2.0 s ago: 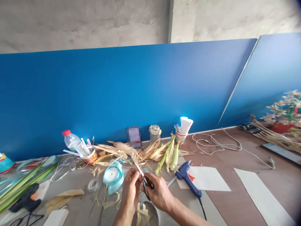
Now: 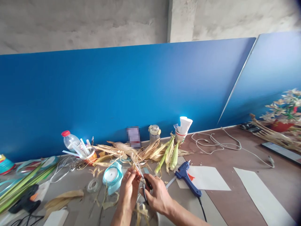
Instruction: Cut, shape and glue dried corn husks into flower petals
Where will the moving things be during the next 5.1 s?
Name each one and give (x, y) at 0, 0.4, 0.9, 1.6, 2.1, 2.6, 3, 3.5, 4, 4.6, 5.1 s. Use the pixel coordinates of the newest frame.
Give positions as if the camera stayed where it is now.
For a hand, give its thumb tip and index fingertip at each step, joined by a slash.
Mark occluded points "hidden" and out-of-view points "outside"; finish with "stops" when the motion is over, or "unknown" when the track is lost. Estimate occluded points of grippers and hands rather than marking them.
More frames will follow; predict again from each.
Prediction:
black-handled scissors: (144, 180) (143, 181) (142, 178) (143, 177) (148, 171) (151, 170) (152, 176) (151, 173) stops
trimmed corn husk piece: (135, 167) (135, 166) (135, 166) (135, 167) (132, 166) (135, 166) (137, 167) (145, 176) (143, 209) (144, 213) hidden
left hand: (137, 170)/(136, 172) (139, 171)/(137, 172) (138, 171)/(138, 172) (138, 170)/(137, 173) (135, 169)/(133, 171) (137, 170)/(136, 170) (139, 170)/(138, 172) (148, 183)/(146, 183) (137, 172)/(137, 177) (128, 167)/(128, 171) (128, 178)/(130, 177)
right hand: (144, 190)/(141, 182) (145, 191)/(141, 182) (145, 189)/(140, 179) (148, 188)/(141, 178) (152, 179)/(151, 171) (154, 179)/(153, 174) (156, 173)/(149, 175) (146, 176)/(147, 178) (148, 211)/(141, 210) (160, 171)/(159, 176) (160, 172)/(159, 175)

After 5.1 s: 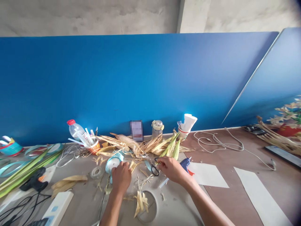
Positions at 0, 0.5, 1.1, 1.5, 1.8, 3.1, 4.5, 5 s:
left hand: (129, 168)/(131, 167) (126, 162)/(127, 156) (124, 160)/(127, 157) (95, 163)/(98, 157) (91, 168)/(97, 158) (117, 165)/(125, 164) (132, 160)/(133, 156) (130, 160)/(131, 159)
right hand: (161, 165)/(160, 168) (162, 166)/(163, 171) (156, 161)/(154, 157) (143, 170)/(140, 172) (142, 166)/(139, 169) (153, 202)/(152, 199) (146, 140)/(141, 135) (148, 148)/(143, 147)

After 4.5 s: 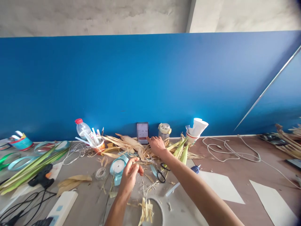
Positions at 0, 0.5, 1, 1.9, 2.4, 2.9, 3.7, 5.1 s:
thin wire stem: hidden hidden hidden hidden hidden hidden (145, 197) (147, 179)
left hand: (139, 163)/(139, 160) (136, 163)/(137, 163) (139, 162)/(140, 162) (139, 171)/(141, 168) (141, 172)/(142, 170) (142, 172)/(143, 170) (143, 174)/(144, 173) (150, 178)/(149, 171)
right hand: (152, 143)/(147, 137) (155, 152)/(150, 151) (151, 205)/(150, 206) (155, 202)/(150, 203) (152, 212)/(153, 210) (155, 212)/(156, 211) (163, 202)/(159, 205) (148, 176)/(151, 165)

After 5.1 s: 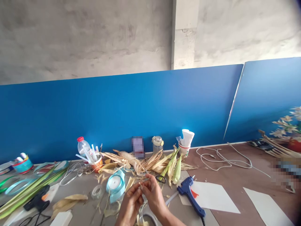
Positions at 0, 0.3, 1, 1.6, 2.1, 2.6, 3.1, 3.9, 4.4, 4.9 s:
thin wire stem: (141, 190) (143, 191) (145, 197) (144, 197) (141, 188) (140, 188) (140, 190) (143, 198) stops
left hand: (143, 189)/(143, 183) (143, 190)/(142, 185) (146, 193)/(146, 189) (145, 194)/(145, 191) (142, 190)/(141, 188) (140, 189)/(141, 187) (139, 189)/(140, 187) (144, 192)/(145, 188) stops
right hand: (142, 187)/(145, 177) (146, 182)/(143, 179) (144, 185)/(145, 189) (143, 182)/(145, 187) (150, 156)/(146, 152) (145, 154)/(142, 149) (150, 170)/(145, 167) (144, 183)/(145, 186) (147, 184)/(146, 189) (146, 184)/(147, 189)

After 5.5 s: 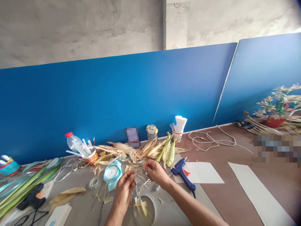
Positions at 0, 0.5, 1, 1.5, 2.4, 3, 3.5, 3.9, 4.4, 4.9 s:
small corn husk petal: hidden hidden (139, 204) (144, 169) (141, 172) (135, 167) stops
left hand: (135, 174)/(135, 172) (133, 173)/(133, 172) (133, 174)/(133, 173) (137, 177)/(136, 173) (142, 178)/(142, 177) (134, 174)/(133, 172) stops
right hand: (145, 169)/(144, 171) (147, 198)/(146, 201) (142, 205)/(142, 201) (144, 169)/(146, 171) (142, 168)/(144, 170) (147, 177)/(144, 178) (150, 198)/(146, 200) (148, 204)/(145, 200) (150, 205)/(147, 200) (148, 188)/(145, 192)

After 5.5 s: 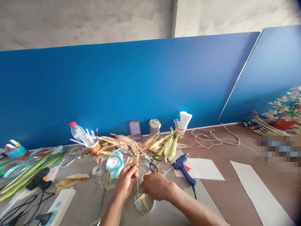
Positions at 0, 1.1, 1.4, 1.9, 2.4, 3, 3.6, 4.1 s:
small corn husk petal: (137, 159) (139, 165) (139, 165) (140, 166) (140, 165) stops
small corn husk petal: (139, 188) (141, 162) (141, 162) (142, 163) (142, 162) (141, 160) stops
right hand: (150, 192)/(148, 191) (145, 164)/(143, 167) (142, 167)/(140, 169) (146, 165)/(142, 168) (146, 167)/(143, 169) (144, 165)/(141, 167) (142, 161)/(142, 165) (142, 162)/(140, 165)

